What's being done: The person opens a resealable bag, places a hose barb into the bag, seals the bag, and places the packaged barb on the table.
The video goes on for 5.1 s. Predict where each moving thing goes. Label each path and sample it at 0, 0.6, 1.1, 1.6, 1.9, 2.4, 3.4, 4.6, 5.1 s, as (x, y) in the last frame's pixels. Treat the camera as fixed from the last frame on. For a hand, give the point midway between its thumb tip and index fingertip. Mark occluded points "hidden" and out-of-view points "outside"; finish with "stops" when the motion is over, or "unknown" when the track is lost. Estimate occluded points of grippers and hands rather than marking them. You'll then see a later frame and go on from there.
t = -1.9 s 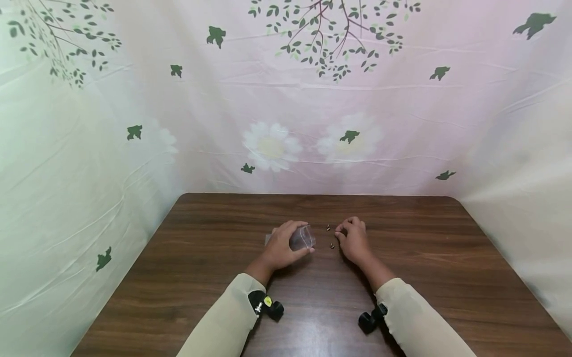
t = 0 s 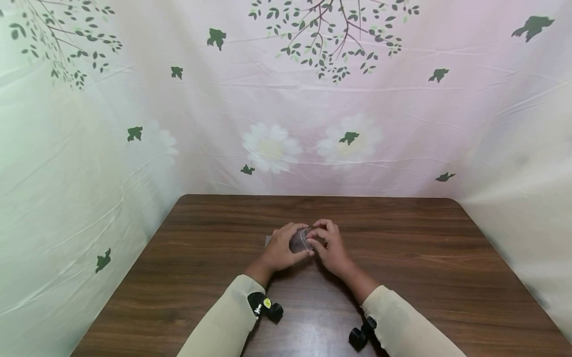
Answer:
small metal hose barb: (331, 246) (331, 246) (331, 246) (331, 246) (331, 247) (331, 246) (312, 239) (308, 233) hidden
right hand: (311, 243) (317, 240) (336, 238) (338, 247) (336, 251) (338, 251) (317, 243) (315, 238) (329, 234)

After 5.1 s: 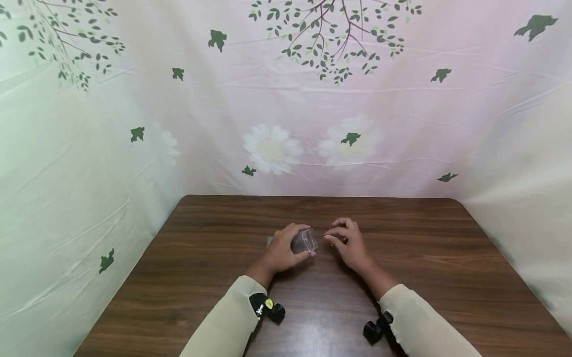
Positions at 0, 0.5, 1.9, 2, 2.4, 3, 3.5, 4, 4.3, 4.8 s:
right hand: (330, 239) (334, 245) (321, 244) (319, 244) (311, 249) (308, 252) (318, 243) (331, 226) stops

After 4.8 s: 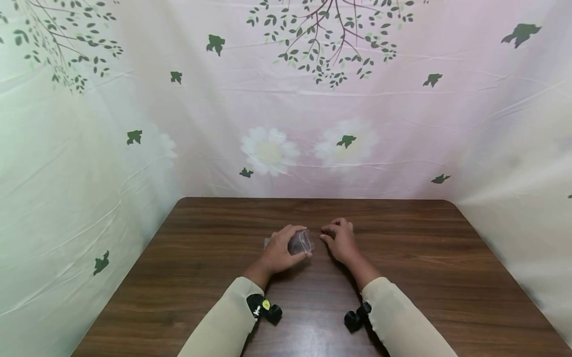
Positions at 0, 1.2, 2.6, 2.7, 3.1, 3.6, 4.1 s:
small metal hose barb: (324, 232) (321, 231) (304, 240) (303, 240) (303, 240) hidden hidden
right hand: (327, 234) (326, 234) (308, 246) (307, 246) (308, 244) (317, 237) (324, 231)

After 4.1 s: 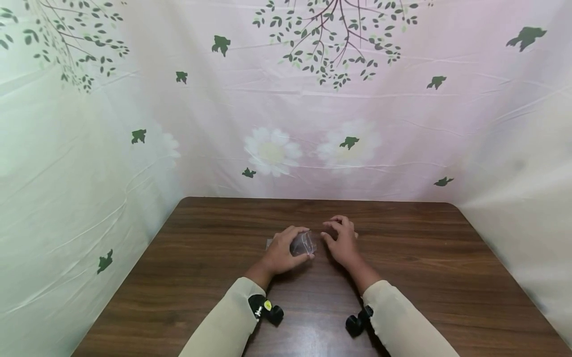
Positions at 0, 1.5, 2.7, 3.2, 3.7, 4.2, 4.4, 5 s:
right hand: (326, 231) (326, 237) (323, 237) (317, 240) (313, 244) (313, 242) (315, 241) (321, 234)

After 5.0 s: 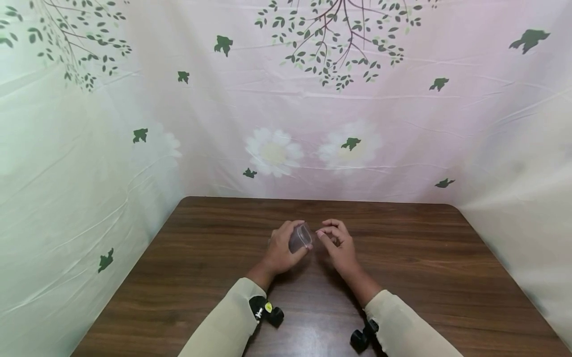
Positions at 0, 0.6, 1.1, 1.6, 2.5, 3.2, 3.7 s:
clear resealable plastic bag: (299, 238) (301, 232) (302, 230) (305, 234) (311, 243) stops
left hand: (311, 235) (310, 227) (309, 222) (310, 227) (300, 228) (307, 229) (312, 229)
right hand: (322, 235) (320, 232) (317, 234) (322, 233) (334, 232) (332, 232) (328, 232)

